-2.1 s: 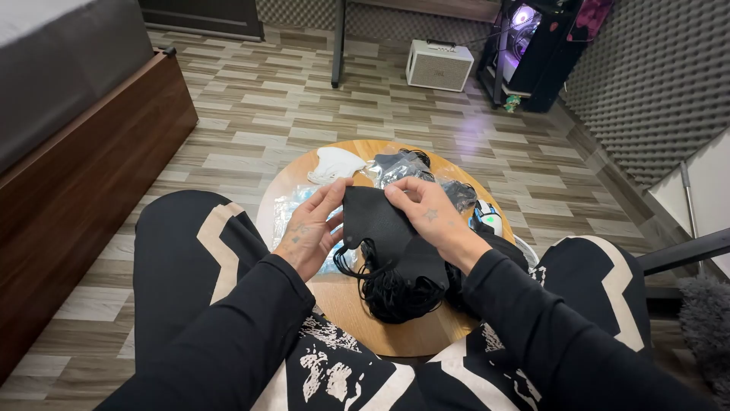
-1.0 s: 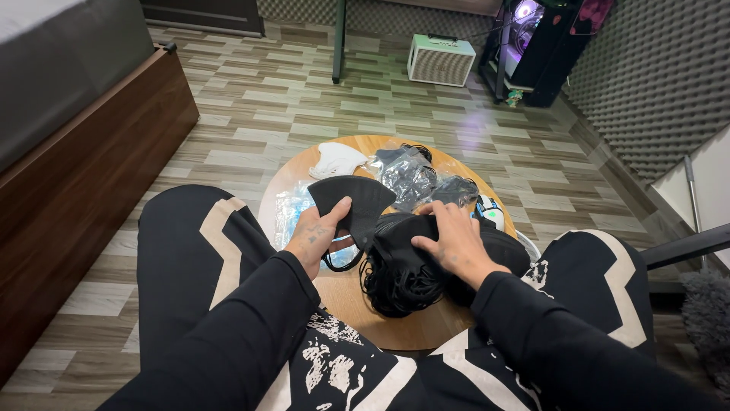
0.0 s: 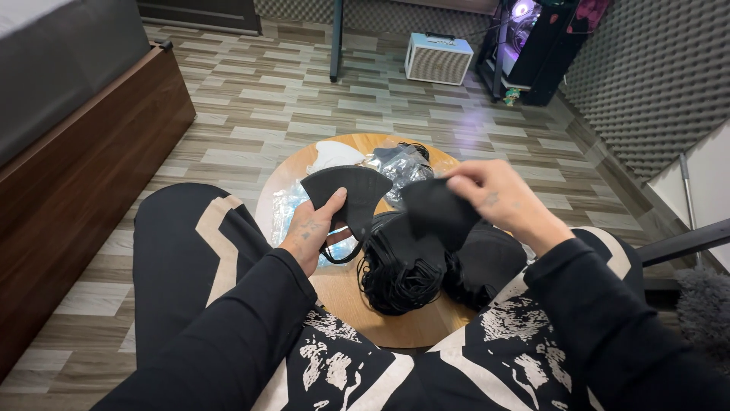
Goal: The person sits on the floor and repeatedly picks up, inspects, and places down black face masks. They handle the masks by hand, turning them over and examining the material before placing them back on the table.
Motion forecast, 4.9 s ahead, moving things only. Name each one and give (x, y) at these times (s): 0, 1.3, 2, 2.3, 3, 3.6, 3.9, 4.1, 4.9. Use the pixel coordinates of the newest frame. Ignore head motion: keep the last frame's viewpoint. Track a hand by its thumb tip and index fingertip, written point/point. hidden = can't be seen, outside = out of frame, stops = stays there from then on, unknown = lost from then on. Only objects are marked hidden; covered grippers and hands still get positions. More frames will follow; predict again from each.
stack of black face masks: (349, 192) (372, 209) (374, 198) (354, 192) (356, 196) (354, 194) (348, 190) (354, 186) (365, 206)
black face mask: (439, 210) (374, 210) hidden hidden hidden hidden hidden hidden hidden
black face mask: hidden (412, 237) (412, 237) (412, 237) (412, 237) (423, 214) (421, 228) (376, 238) (368, 208)
left hand: (348, 187)/(350, 202) (363, 185)/(374, 200) (378, 185)/(387, 194) (352, 192)/(353, 204) (354, 197)/(357, 205) (351, 193)/(355, 201) (347, 191)/(349, 198) (354, 194)/(353, 201) (352, 171)/(376, 200)
right hand: (452, 178)/(440, 177) (389, 181)/(388, 182) (389, 173)/(382, 166) (410, 185)/(410, 180) (419, 238)/(432, 212) (446, 193)/(438, 188) (439, 204)/(430, 196) (397, 212)/(394, 209) (393, 184)/(397, 181)

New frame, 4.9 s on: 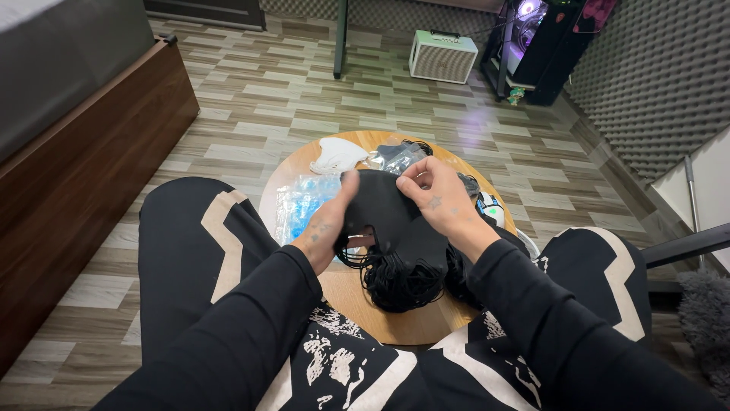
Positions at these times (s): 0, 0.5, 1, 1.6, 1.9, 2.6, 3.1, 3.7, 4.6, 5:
stack of black face masks: (372, 203) (384, 207) (377, 205) (354, 192) (359, 193) (360, 194) (351, 190) (343, 176) (376, 205) (386, 203)
black face mask: (421, 243) (421, 243) (421, 243) (421, 243) (421, 243) (418, 226) (438, 205) (369, 209) (383, 208) hidden
left hand: (360, 168)/(382, 198) (352, 169)/(355, 164) (338, 162)/(351, 162) (353, 186)/(350, 194) (358, 188)/(353, 196) (360, 189)/(355, 197) (349, 183)/(342, 191) (356, 193)/(354, 196) (362, 183)/(370, 185) (351, 168)/(362, 162)
right hand: (400, 181)/(404, 178) (404, 184)/(396, 183) (399, 182)/(392, 183) (421, 206)/(427, 195) (422, 247)/(430, 217) (431, 214)/(438, 210) (447, 182)/(448, 176) (372, 179)/(379, 174) (396, 175)/(393, 173) (411, 182)/(400, 176)

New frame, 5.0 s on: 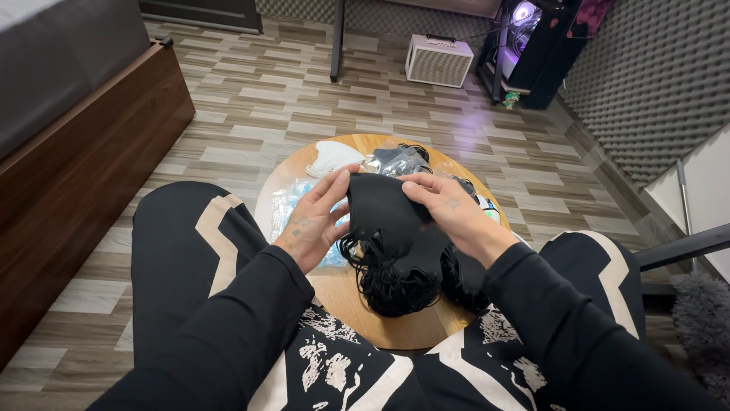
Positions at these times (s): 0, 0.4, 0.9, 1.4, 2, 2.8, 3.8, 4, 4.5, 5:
stack of black face masks: (381, 208) (375, 207) (364, 200) (350, 193) (355, 195) (353, 191) (363, 203) (370, 206) (378, 211) (381, 214)
black face mask: (423, 250) (423, 250) (423, 250) (423, 250) (411, 235) (444, 203) (368, 220) (370, 213) (377, 212) hidden
left hand: (346, 174)/(357, 166) (340, 172)/(352, 168) (374, 201)/(371, 213) (356, 194)/(352, 204) (360, 197)/(356, 205) (357, 193)/(355, 201) (380, 208)/(382, 221) (345, 183)/(377, 212) (375, 196)/(383, 217) (349, 179)/(361, 178)
right hand: (406, 187)/(395, 180) (394, 187)/(386, 180) (388, 179)/(382, 172) (420, 246)/(431, 219) (430, 225)/(437, 220) (472, 184)/(472, 178) (400, 193)/(404, 191) (402, 191)/(409, 186) (395, 188)/(393, 189) (405, 194)/(391, 199)

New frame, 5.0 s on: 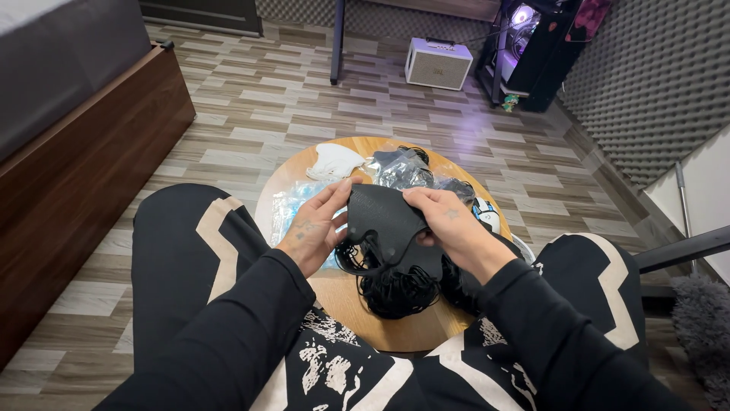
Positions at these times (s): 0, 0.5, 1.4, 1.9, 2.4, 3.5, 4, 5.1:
stack of black face masks: (381, 217) (377, 214) (360, 203) (361, 203) (360, 202) (363, 207) (375, 213) (376, 212)
black face mask: (421, 258) (421, 258) (421, 258) (406, 240) (435, 199) (367, 209) (376, 220) hidden
left hand: (349, 182)/(361, 181) (343, 173)/(362, 175) (357, 197)/(356, 206) (357, 198)/(355, 206) (357, 196)/(355, 205) (372, 198)/(375, 212) (372, 194)/(379, 211) (381, 201)/(385, 215)
right hand: (405, 197)/(391, 202) (400, 189)/(385, 195) (416, 247)/(426, 222) (426, 226)/(434, 218) (468, 179)/(461, 172) (390, 189)/(396, 188) (382, 187)/(384, 188) (387, 179)/(384, 180)

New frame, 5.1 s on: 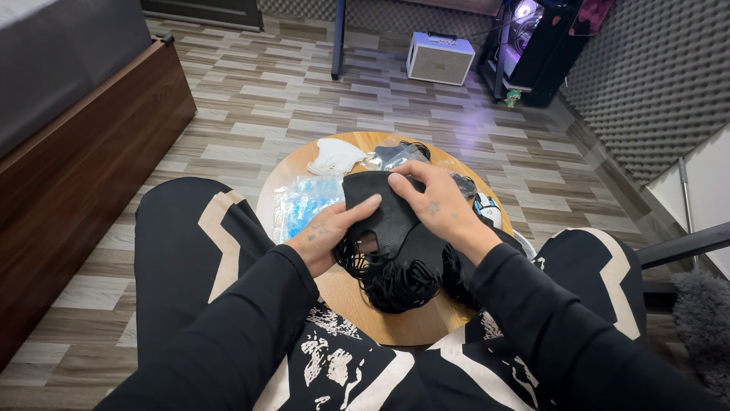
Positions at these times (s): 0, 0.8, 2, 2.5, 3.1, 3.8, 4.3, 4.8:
stack of black face masks: (379, 205) (367, 194) (363, 181) (366, 197) (373, 204) (379, 207) (379, 206) (363, 194)
black face mask: (421, 245) (421, 245) (425, 212) (374, 201) (377, 208) hidden hidden hidden
left hand: (384, 195)/(387, 209) (362, 192)/(361, 204) (363, 184)/(363, 197) (372, 199)/(371, 210) (370, 187)/(378, 199) (348, 171)/(357, 169) (380, 201)/(380, 210) (356, 193)/(352, 202)
right hand: (390, 172)/(387, 174) (425, 239)/(434, 214) (440, 183)/(430, 180) (392, 179)/(403, 180) (397, 180)/(409, 175) (396, 188)/(389, 196) (393, 176)/(391, 185) (420, 239)/(433, 213)

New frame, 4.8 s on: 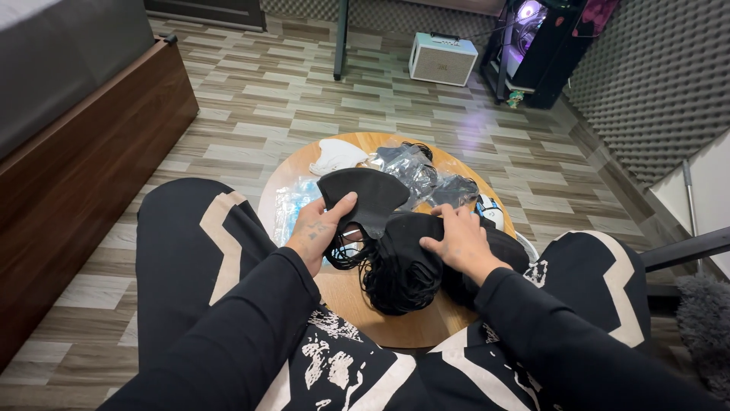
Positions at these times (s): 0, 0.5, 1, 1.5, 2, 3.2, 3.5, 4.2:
stack of black face masks: (366, 195) (364, 195) (360, 188) (365, 190) (376, 205) (388, 216) (389, 215) (356, 195)
black face mask: (412, 236) (419, 222) (448, 189) (382, 212) (383, 210) hidden hidden hidden
left hand: (359, 194)/(355, 203) (359, 194)/(356, 202) (353, 188)/(352, 197) (370, 195)/(367, 201) (374, 195)/(378, 205) (358, 177)/(369, 177) (392, 206)/(394, 218) (353, 194)/(346, 203)
right hand: (423, 240)/(436, 215) (431, 215)/(439, 211) (470, 172)/(461, 169) (408, 193)/(412, 190) (409, 190)/(417, 191) (406, 198)/(395, 201) (405, 193)/(398, 193) (432, 246)/(442, 218)

